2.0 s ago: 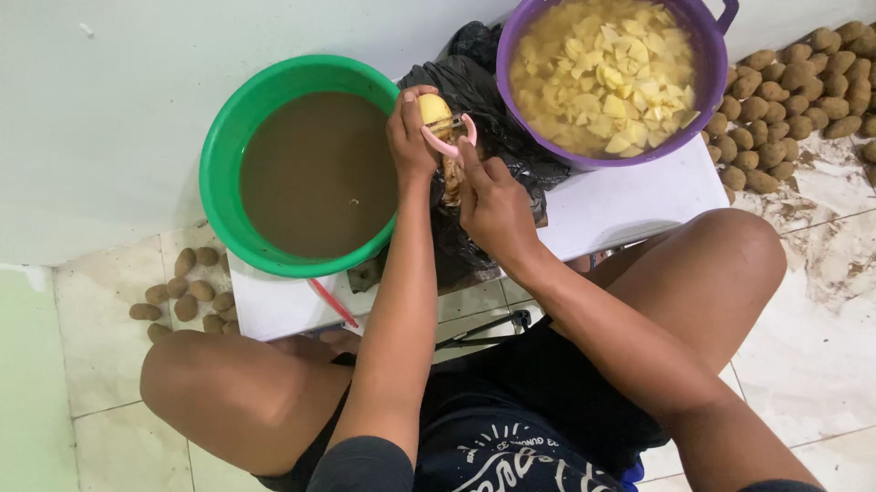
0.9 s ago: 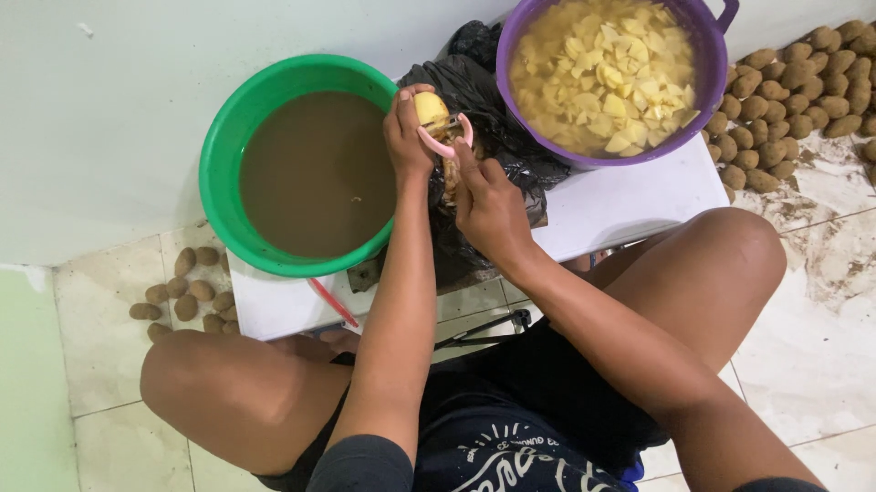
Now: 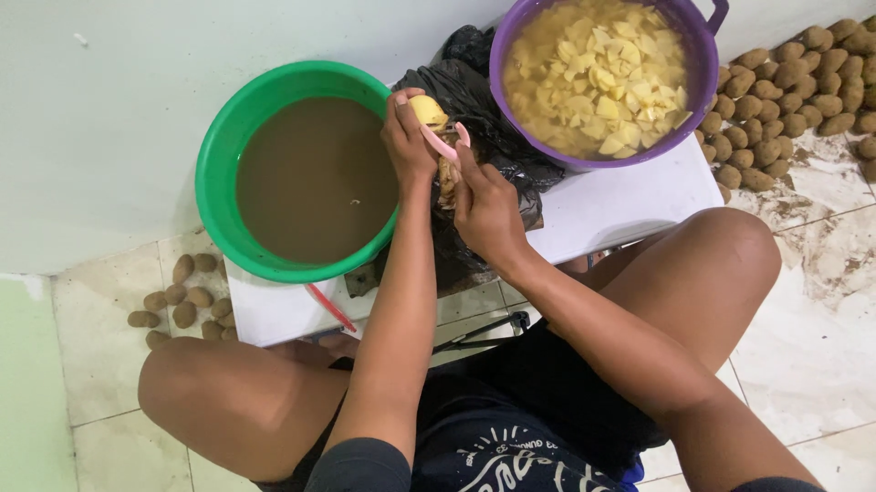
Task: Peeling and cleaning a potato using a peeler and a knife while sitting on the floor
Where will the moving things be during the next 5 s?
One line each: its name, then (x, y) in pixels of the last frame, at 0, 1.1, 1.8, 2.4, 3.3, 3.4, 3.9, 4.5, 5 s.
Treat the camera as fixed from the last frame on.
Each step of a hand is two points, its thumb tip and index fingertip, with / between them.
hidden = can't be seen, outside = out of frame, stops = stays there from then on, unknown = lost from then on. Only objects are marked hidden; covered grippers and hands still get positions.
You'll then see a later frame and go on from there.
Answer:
partly peeled yellow potato: (427, 113) (409, 110) (433, 125) (441, 128) (438, 135) (437, 136) (439, 128) stops
pink Y-shaped peeler: (449, 150) (437, 163) (482, 152) (494, 144) (505, 140) (505, 140) (514, 116) (469, 124) (459, 127)
left hand: (400, 101)/(422, 96) (385, 95)/(404, 94) (444, 125)/(446, 107) (463, 133)/(460, 128) (459, 144)/(452, 141) (457, 145)/(451, 143) (426, 116)/(448, 90) (416, 105)/(447, 107) (418, 97)/(451, 123)
right hand: (463, 183)/(460, 146) (449, 191)/(440, 158) (496, 175)/(489, 139) (508, 167)/(497, 135) (519, 165)/(507, 131) (520, 167)/(509, 134) (529, 133)/(528, 103) (480, 144)/(476, 115) (475, 148)/(470, 117)

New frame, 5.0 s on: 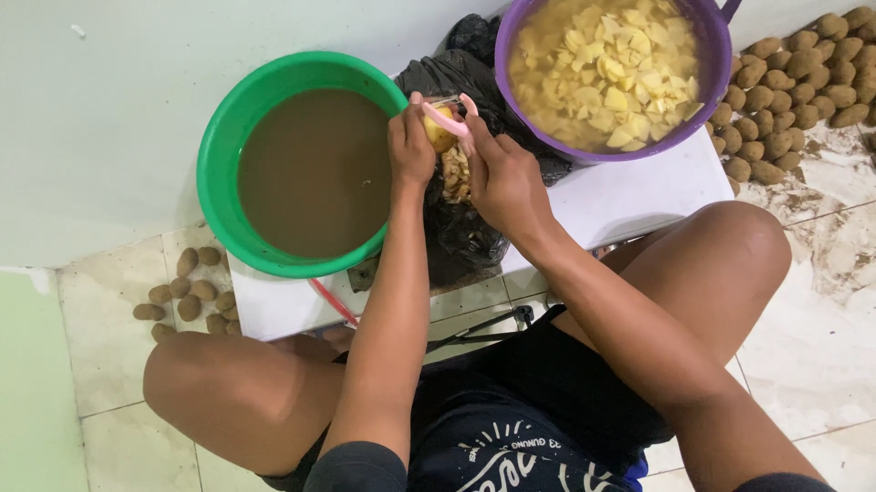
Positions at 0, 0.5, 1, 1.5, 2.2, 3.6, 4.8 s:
partly peeled yellow potato: (439, 127) (440, 126) (434, 119) (437, 121) (441, 122) (430, 113) (427, 111)
left hand: (416, 94)/(449, 120) (413, 96)/(448, 113) (409, 96)/(447, 105) (414, 98)/(444, 104) (416, 99)/(443, 100) (404, 96)/(434, 98) (396, 97)/(424, 94)
right hand: (474, 145)/(468, 113) (469, 155)/(468, 117) (460, 170)/(458, 129) (465, 162)/(466, 124) (464, 154)/(466, 122) (464, 172)/(463, 136) (460, 170)/(457, 133)

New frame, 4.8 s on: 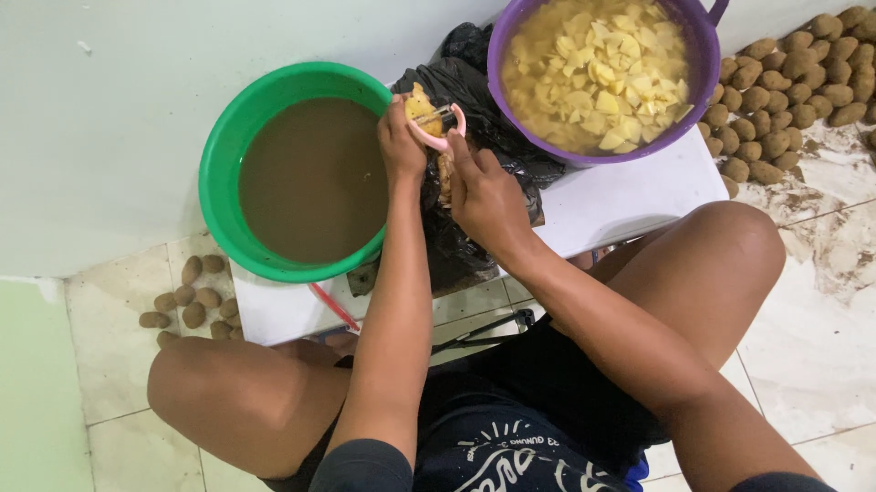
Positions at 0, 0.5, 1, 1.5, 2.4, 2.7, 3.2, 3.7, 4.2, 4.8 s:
partly peeled yellow potato: (423, 115) (424, 114) (423, 111) (424, 110) (414, 119) (425, 119) (426, 122) (430, 123) (440, 130) (436, 120)
pink Y-shaped peeler: (442, 138) (446, 142) (448, 141) (450, 142) (457, 163) (487, 171) (499, 153) (488, 132) (455, 128) (450, 131)
left hand: (393, 102)/(420, 98) (401, 96)/(425, 96) (398, 97)/(420, 96) (398, 94)/(421, 92) (386, 102)/(419, 97) (403, 99)/(430, 96) (405, 107)/(432, 97) (411, 112)/(437, 95) (419, 112)/(449, 111) (427, 110)/(430, 94)
right hand: (456, 172)/(453, 136) (459, 172)/(457, 132) (460, 171)/(460, 131) (461, 170)/(461, 132) (479, 180)/(466, 147) (510, 192)/(491, 161) (523, 163)/(508, 143) (509, 149)/(507, 125) (473, 153)/(466, 123) (465, 162)/(456, 128)

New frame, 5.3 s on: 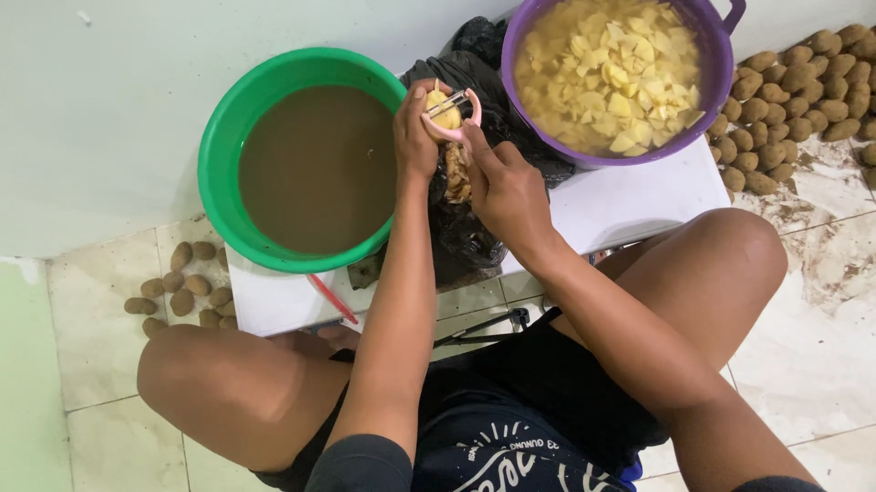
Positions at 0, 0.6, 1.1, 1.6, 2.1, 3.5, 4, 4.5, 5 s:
partly peeled yellow potato: (442, 113) (421, 107) (432, 108) (443, 116) (442, 120) (430, 107) (441, 115) stops
pink Y-shaped peeler: (456, 127) (452, 149) (496, 140) (482, 107) (460, 117) (452, 136) (460, 128) stops
left hand: (418, 95)/(447, 94) (394, 90)/(425, 85) (417, 96)/(420, 60) (426, 99)/(453, 90) (414, 95)/(445, 97) (399, 90)/(434, 91) (416, 90)/(450, 98) stops
right hand: (475, 163)/(467, 125) (471, 180)/(463, 146) (513, 158)/(504, 131) (495, 143)/(496, 103) (467, 151)/(467, 114) (462, 179)/(459, 137) (472, 165)/(470, 125) stops

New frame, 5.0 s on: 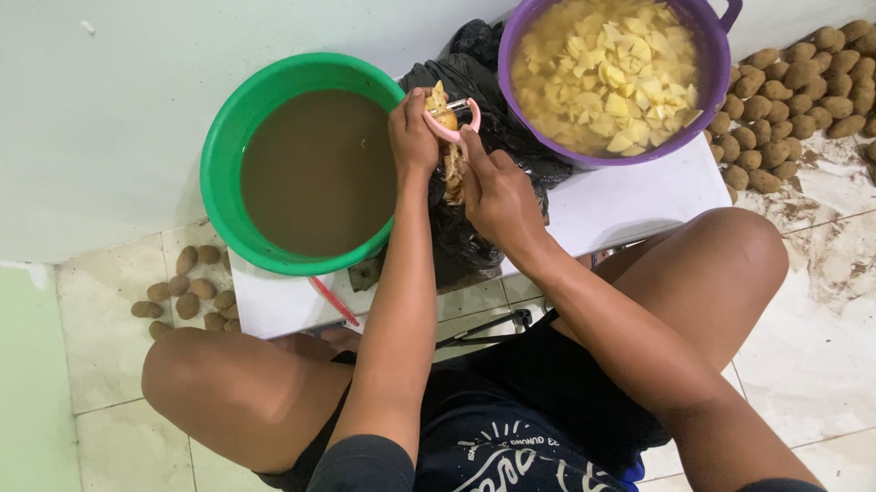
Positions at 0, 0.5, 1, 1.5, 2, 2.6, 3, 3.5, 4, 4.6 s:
pink Y-shaped peeler: (456, 131) (454, 134) (454, 140) (456, 142) (460, 132) (456, 139) (457, 151) (498, 169) (486, 131) (462, 131)
left hand: (416, 93)/(444, 101) (409, 93)/(433, 95) (406, 95)/(431, 96) (406, 92)/(429, 95) (417, 93)/(437, 101) (411, 95)/(433, 98) (405, 97)/(427, 94) (426, 103)/(434, 93) (403, 96)/(443, 105) (416, 100)/(451, 110)
right hand: (465, 167)/(464, 128) (464, 173)/(461, 134) (464, 179)/(462, 141) (465, 177)/(464, 138) (468, 163)/(468, 129) (470, 171)/(466, 133) (468, 184)/(464, 148) (519, 196)/(506, 162) (501, 161)/(498, 124) (475, 165)/(471, 130)

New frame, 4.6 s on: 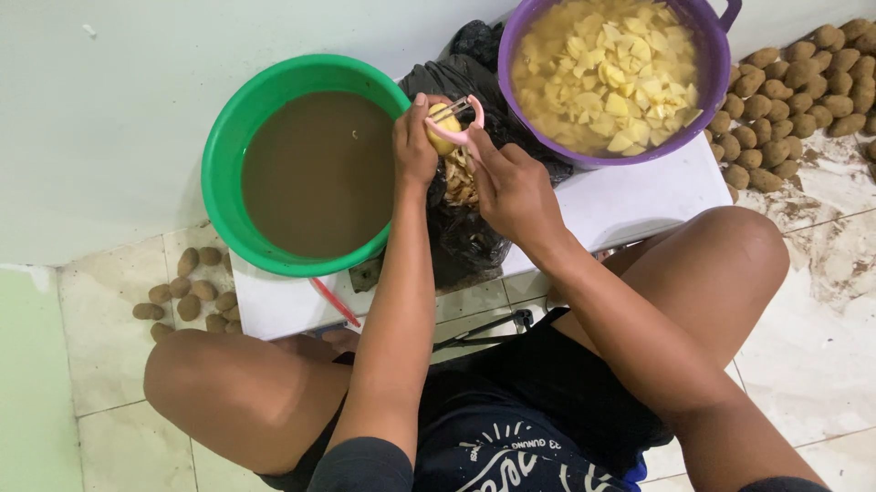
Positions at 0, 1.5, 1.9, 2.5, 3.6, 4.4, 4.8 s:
partly peeled yellow potato: (442, 127) (428, 121) (426, 116) (433, 120) (419, 114) (432, 118) (435, 120)
pink Y-shaped peeler: (463, 131) (463, 142) (490, 127) (492, 119) (448, 151) (487, 137) (502, 126)
left hand: (417, 101)/(451, 110) (419, 101)/(433, 100) (451, 119)/(438, 98) (418, 97)/(436, 96) (392, 95)/(410, 92) (459, 121)/(445, 97) (458, 128)/(449, 104)
right hand: (476, 165)/(471, 130) (480, 176)/(473, 138) (509, 164)/(498, 123) (508, 152)/(500, 114) (463, 187)/(457, 152) (503, 167)/(500, 125) (519, 159)/(518, 115)

